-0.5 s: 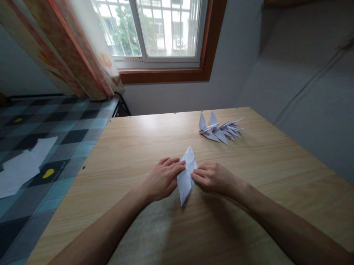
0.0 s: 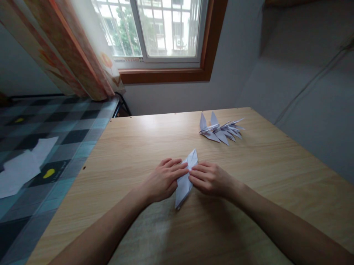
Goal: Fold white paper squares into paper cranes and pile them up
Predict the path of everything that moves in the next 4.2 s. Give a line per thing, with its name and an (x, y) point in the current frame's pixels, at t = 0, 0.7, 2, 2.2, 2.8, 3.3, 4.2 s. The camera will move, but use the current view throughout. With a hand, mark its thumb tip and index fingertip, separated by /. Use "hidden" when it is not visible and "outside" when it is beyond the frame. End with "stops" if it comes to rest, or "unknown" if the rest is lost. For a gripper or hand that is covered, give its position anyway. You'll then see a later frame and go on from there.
white folded paper crane in progress: (185, 179) (182, 173) (192, 172) (187, 167) (187, 166) stops
left hand: (174, 181)/(189, 173) (187, 181)/(192, 172) (189, 184)/(191, 179) (187, 179)/(187, 174) (187, 177)/(184, 176) (181, 168)/(179, 170) (184, 178)/(187, 170)
right hand: (192, 180)/(192, 181) (199, 167)/(193, 168) (197, 165)/(200, 161) (191, 180)/(193, 174) (192, 176)/(197, 178) (193, 169)/(194, 172) (200, 173)/(202, 179)

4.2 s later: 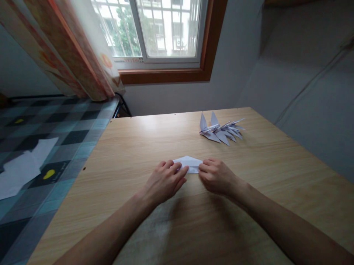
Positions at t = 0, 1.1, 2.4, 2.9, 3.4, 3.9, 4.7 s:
white folded paper crane in progress: (189, 165) (190, 170) (193, 170) (189, 169) (185, 174) (185, 162) (188, 168)
left hand: (185, 179)/(187, 170) (184, 179)/(190, 171) (184, 177)/(188, 172) (183, 176)/(186, 173) (182, 176)/(185, 175) (185, 167)/(186, 174) (190, 171)/(188, 177)
right hand: (200, 174)/(202, 180) (193, 166)/(188, 167) (203, 164)/(205, 169) (197, 177)/(195, 178) (194, 180)/(186, 179) (190, 177)/(192, 167) (185, 179)/(187, 172)

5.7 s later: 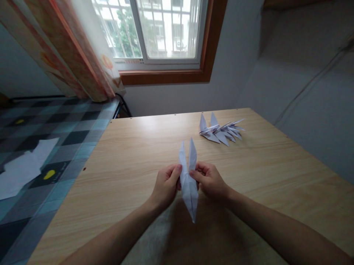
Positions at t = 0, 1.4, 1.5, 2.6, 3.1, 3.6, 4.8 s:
white folded paper crane in progress: (189, 179) (187, 167) (186, 167) (181, 163) (179, 162) (183, 165) (176, 161)
left hand: (183, 167)/(183, 180) (188, 170)/(184, 171) (188, 171)/(186, 173) (187, 173)/(190, 168) (189, 173)/(189, 168) (187, 172)/(187, 169) (181, 165)/(175, 161)
right hand: (187, 172)/(189, 176) (190, 170)/(193, 165) (189, 171)/(193, 166) (187, 177)/(189, 172) (186, 178)/(187, 170) (193, 169)/(188, 168) (186, 177)/(189, 175)

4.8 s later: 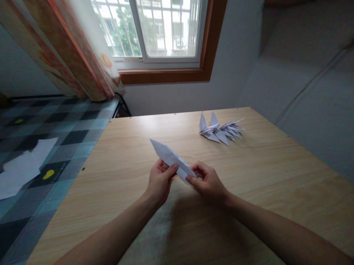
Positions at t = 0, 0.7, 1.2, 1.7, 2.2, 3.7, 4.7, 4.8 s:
white folded paper crane in progress: (175, 161) (170, 163) (170, 162) (174, 164) (173, 162) (169, 160) (180, 171) (182, 173)
left hand: (180, 165)/(175, 161) (178, 164)/(175, 162) (176, 162)/(175, 159) (178, 165)/(177, 162) (177, 161)/(175, 160) (170, 158)/(166, 156) (183, 165)/(180, 162) (186, 169)/(185, 168)
right hand: (186, 177)/(189, 176) (190, 172)/(192, 171) (191, 169)/(193, 170) (191, 171)/(194, 169) (191, 166)/(193, 162) (192, 170)/(198, 168) (187, 172)/(189, 170) (185, 177)/(188, 175)

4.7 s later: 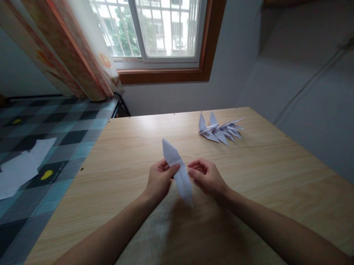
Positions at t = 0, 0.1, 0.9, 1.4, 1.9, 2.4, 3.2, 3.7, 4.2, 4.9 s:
white folded paper crane in progress: (179, 171) (181, 173) (176, 158) (194, 165) (187, 177) (189, 175) (189, 171) (188, 174) (189, 180) (191, 183)
left hand: (182, 165)/(179, 162) (185, 169)/(184, 168) (174, 163)/(171, 162) (174, 173)/(181, 164) (186, 172)/(176, 171) (180, 173)/(183, 164) (186, 173)/(183, 176) (185, 173)/(178, 174) (184, 174)/(182, 173) (184, 173)/(187, 169)
right hand: (186, 172)/(188, 170) (183, 177)/(187, 174) (185, 183)/(181, 167) (198, 162)/(197, 165) (188, 174)/(189, 168) (196, 169)/(190, 169) (190, 171)/(194, 163) (188, 172)/(189, 158) (189, 170)/(192, 173) (190, 167)/(193, 173)

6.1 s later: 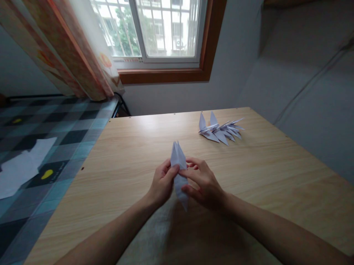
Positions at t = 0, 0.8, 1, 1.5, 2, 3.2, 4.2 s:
white folded paper crane in progress: (179, 174) (186, 178) (188, 177) (186, 159) (186, 163) (190, 160) (192, 182)
left hand: (180, 166)/(184, 163) (179, 174)/(182, 166) (185, 178)/(183, 165) (185, 171)/(181, 175) (186, 172)/(178, 165) (195, 179)/(189, 174) (185, 172)/(183, 177)
right hand: (182, 188)/(178, 172) (193, 175)/(187, 168) (190, 175)/(189, 168) (188, 171)/(193, 175) (187, 170)/(186, 164) (188, 172)/(193, 169) (188, 178)/(195, 181)

